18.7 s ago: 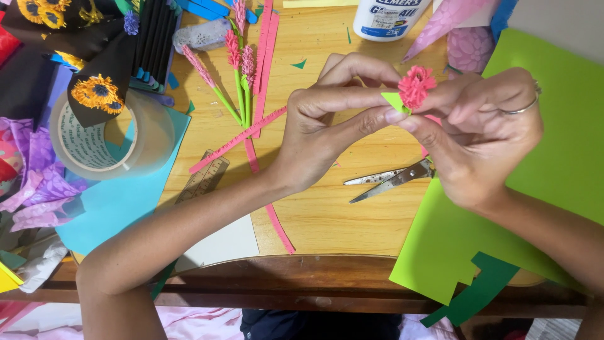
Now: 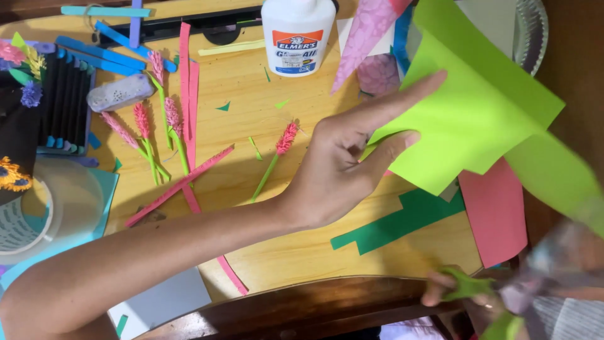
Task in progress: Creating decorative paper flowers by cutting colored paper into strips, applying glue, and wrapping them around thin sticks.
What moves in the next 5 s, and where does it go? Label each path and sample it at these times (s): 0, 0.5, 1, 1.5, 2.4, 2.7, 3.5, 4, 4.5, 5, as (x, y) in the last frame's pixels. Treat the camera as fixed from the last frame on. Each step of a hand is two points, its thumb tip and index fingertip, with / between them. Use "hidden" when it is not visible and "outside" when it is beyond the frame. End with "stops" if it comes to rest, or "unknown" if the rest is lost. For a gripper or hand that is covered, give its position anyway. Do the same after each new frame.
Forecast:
large lime green paper sheet: (477, 109) (468, 115) (463, 116) (463, 113) (462, 111) (464, 105) (431, 125) stops
green-handled scissors: (519, 283) (453, 216) (449, 206) (450, 203) (447, 203) (435, 265) (483, 243) (476, 238) stops
left hand: (414, 138)/(431, 80) (428, 152)/(431, 86) (422, 158)/(424, 100) (427, 156)/(427, 99) (425, 155)/(431, 99) (405, 131)/(402, 55) (383, 154)/(434, 99) (384, 166)/(434, 107) stops
right hand: (496, 329)/(441, 277) (434, 274)/(399, 228) (429, 247)/(399, 208) (429, 242)/(404, 222) (421, 236)/(405, 227) (458, 326)/(437, 257) (495, 296)/(476, 267) (495, 287)/(473, 269) (493, 279)/(473, 273) (495, 269)/(487, 274)

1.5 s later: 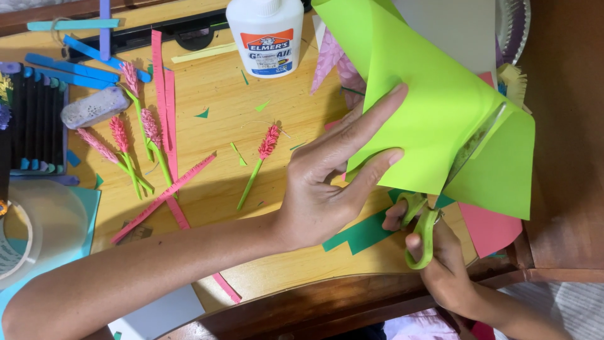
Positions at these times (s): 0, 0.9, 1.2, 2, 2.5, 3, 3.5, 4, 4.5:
large lime green paper sheet: (436, 106) (435, 104) (434, 98) (401, 122) (401, 123) (402, 124) (400, 124) (400, 122) (422, 117)
green-handled scissors: (435, 196) (434, 196) (428, 258) (475, 233) (468, 228) (469, 225) (470, 224) (470, 228) (437, 270)
left hand: (400, 153)/(394, 95) (399, 152)/(398, 95) (375, 129)/(360, 51) (351, 156)/(395, 97) (355, 168)/(397, 104) (355, 166)/(401, 105) (354, 164)/(399, 101) (361, 160)/(396, 91) (383, 178)/(374, 113)
right hand: (415, 238)/(392, 219) (409, 232)/(394, 223) (453, 319)/(430, 250) (490, 286)/(469, 258) (489, 277)/(465, 260) (487, 269)/(467, 264) (488, 258)/(481, 264) (484, 276)/(461, 245) (443, 321)/(413, 296)

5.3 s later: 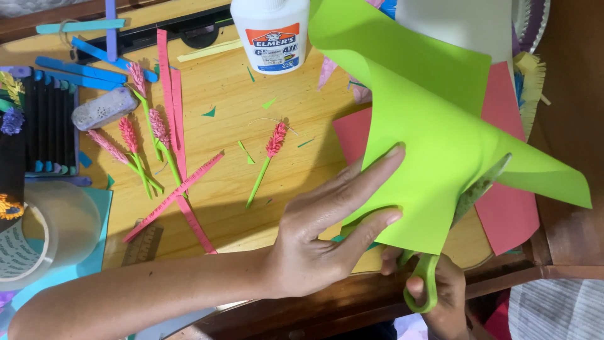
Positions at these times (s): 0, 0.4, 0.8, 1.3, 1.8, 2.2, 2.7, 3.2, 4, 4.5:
large lime green paper sheet: (434, 127) (431, 127) (432, 123) (411, 107) (400, 118) stops
green-handled scissors: (444, 231) (443, 231) (439, 229) (542, 246) (542, 278) (539, 265) (516, 213) (384, 110) (358, 61) (353, 81)
small lime green paper rectangle: hidden hidden hidden (368, 287) (368, 287) (368, 268) (367, 242) (322, 160) (292, 134) (278, 121)
left hand: (397, 214)/(392, 157) (396, 208)/(388, 153) (392, 199)/(381, 137) (350, 180)/(334, 121) (344, 279)/(339, 229) (369, 326)/(357, 318) (359, 258)/(366, 252) (305, 177)/(315, 157) (246, 138)/(263, 133) (233, 130)/(233, 127)
right hand: (414, 281)/(389, 260) (409, 276)/(392, 263) (413, 276)/(392, 261) (458, 261)/(455, 232) (460, 280)/(453, 257) (527, 250)/(462, 252) (505, 211)/(460, 202) (340, 173)/(340, 149) (304, 135)/(313, 120) (300, 143)/(302, 122)

